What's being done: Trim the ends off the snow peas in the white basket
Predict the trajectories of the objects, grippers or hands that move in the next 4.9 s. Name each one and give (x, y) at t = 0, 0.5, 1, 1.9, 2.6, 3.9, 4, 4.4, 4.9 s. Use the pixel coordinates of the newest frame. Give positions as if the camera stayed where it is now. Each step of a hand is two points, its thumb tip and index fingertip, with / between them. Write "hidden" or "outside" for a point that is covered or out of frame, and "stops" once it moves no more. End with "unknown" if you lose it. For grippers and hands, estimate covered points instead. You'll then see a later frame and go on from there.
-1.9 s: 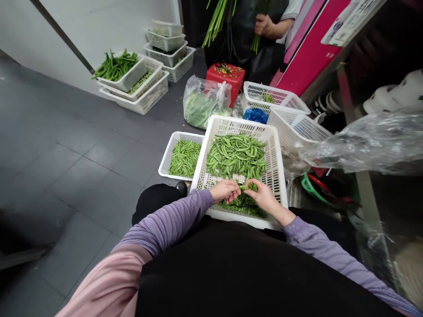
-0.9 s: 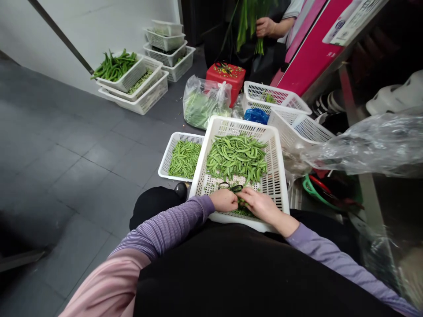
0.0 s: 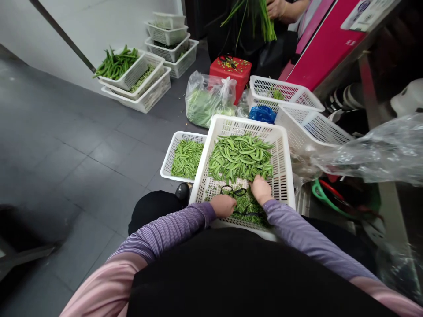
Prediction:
bunch of green snow peas: (254, 180) (255, 183) (252, 197) (260, 200) (266, 207) (256, 200) (266, 197) (267, 199) (247, 207)
left hand: (233, 208)/(235, 208) (231, 208)/(233, 208) (244, 195)/(245, 201) (245, 205)/(247, 207) (233, 198)/(236, 194) (241, 200)/(241, 202) (235, 207)/(236, 207) (246, 208)/(250, 208) (241, 208)/(238, 210)
right hand: (250, 182)/(255, 180) (251, 186)/(255, 184) (249, 199)/(248, 195) (251, 196)/(256, 197) (259, 203)/(255, 200) (249, 198)/(248, 196) (255, 193)/(256, 191) (260, 194)/(263, 192) (247, 208)/(244, 206)

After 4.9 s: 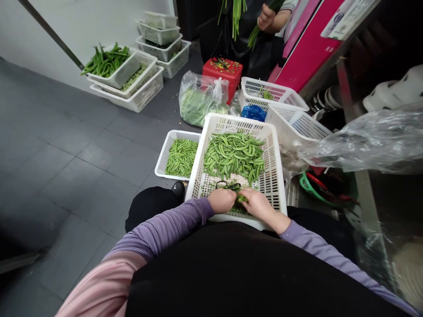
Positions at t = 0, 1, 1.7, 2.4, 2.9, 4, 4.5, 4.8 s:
bunch of green snow peas: (241, 198) (250, 179) (246, 194) (254, 196) hidden (247, 184) (250, 194) (247, 196)
left hand: (235, 199)/(233, 201) (233, 189)/(235, 190) (234, 191)/(234, 193) (236, 207)/(238, 208) (234, 198)/(234, 200) (241, 182)/(242, 182) (235, 187)/(234, 191) (237, 195)/(236, 201)
right hand: (241, 199)/(238, 198) (245, 181)/(244, 179) (244, 196)/(236, 190) (247, 198)/(245, 193) unknown

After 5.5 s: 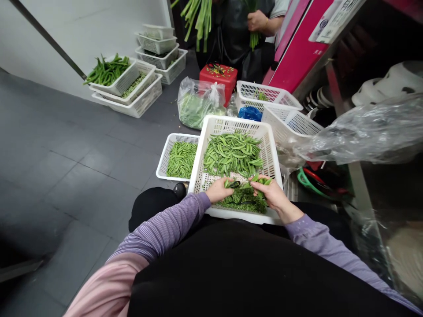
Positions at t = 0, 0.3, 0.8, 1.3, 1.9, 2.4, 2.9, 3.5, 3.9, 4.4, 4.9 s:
bunch of green snow peas: (260, 182) (255, 185) (261, 188) (244, 187) (250, 188) (247, 194) (254, 200) (247, 190) (275, 177) (243, 195) (243, 192)
left hand: (234, 192)/(234, 186) (237, 195)/(234, 198) (234, 193)/(231, 196) (234, 196)/(238, 181) (237, 197)/(235, 199) (232, 191)/(232, 196) (234, 198)/(241, 189) (237, 184)/(237, 190) (227, 193)/(228, 190) (234, 201)/(237, 179) (235, 191)/(234, 194)
right hand: (251, 184)/(251, 182) (248, 186)/(247, 183) (262, 175)/(262, 178) (232, 190)/(234, 188) (243, 182)/(248, 182) (239, 191)/(241, 190) (247, 196)/(246, 195) (241, 190)/(240, 189) (272, 168)/(272, 169) (234, 191)/(236, 189) (242, 194)/(237, 191)

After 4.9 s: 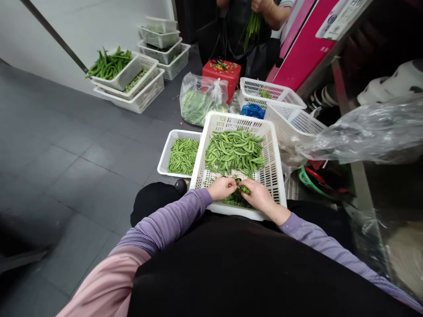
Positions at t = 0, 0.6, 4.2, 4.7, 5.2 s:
bunch of green snow peas: (243, 188) (261, 187) hidden hidden (242, 197)
left hand: (236, 188)/(235, 191) (224, 190)/(228, 184) unknown
right hand: (243, 191)/(238, 187) (252, 184)/(251, 180) unknown

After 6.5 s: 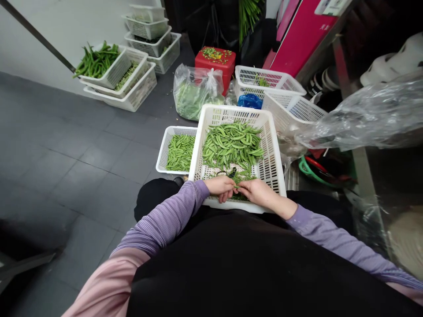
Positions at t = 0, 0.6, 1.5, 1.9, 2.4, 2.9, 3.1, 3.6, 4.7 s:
bunch of green snow peas: (240, 185) (248, 168) (243, 181) (249, 191) (239, 184) (244, 167) (248, 174) (249, 179) (259, 172)
left hand: (233, 189)/(236, 195) (228, 184)/(232, 182) (240, 190)/(240, 190) (220, 173)/(222, 171) (236, 186)/(236, 190) (229, 186)/(228, 190) (230, 177)/(231, 181) (235, 183)/(235, 188) (226, 187)/(227, 187)
right hand: (239, 190)/(239, 193) (250, 170)/(247, 168) (242, 173)/(247, 178) (245, 185)/(244, 189) (238, 190)/(240, 193) (242, 170)/(242, 168) (245, 176)/(245, 175) (241, 179)/(244, 181) (254, 163)/(254, 167)

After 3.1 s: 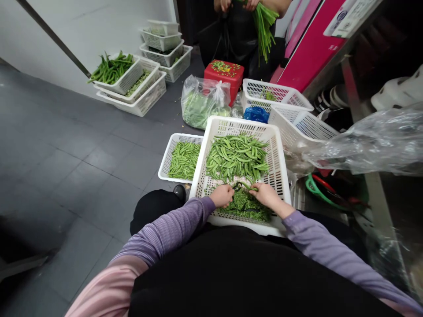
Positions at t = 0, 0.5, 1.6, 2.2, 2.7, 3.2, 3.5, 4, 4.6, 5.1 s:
bunch of green snow peas: (252, 188) (255, 197) (265, 189) (249, 191) (244, 207) (258, 218) (252, 209) (245, 208) (255, 179) (246, 194)
left hand: (234, 191)/(235, 196) (240, 199)/(240, 205) (230, 203)/(230, 202) (235, 201)/(230, 202) (239, 208)/(236, 207) (223, 193)/(220, 195) (236, 209)/(240, 201) (238, 207)/(238, 208) (231, 205)/(232, 205) (238, 195)/(239, 201)
right hand: (249, 191)/(250, 190) (247, 197)/(250, 198) (261, 178)/(259, 182) (244, 188)/(247, 190) (238, 196)/(245, 200) (250, 217)/(254, 215) (249, 217)/(253, 214) (241, 214)/(243, 212) (254, 182)/(253, 181) (243, 197)/(245, 196)

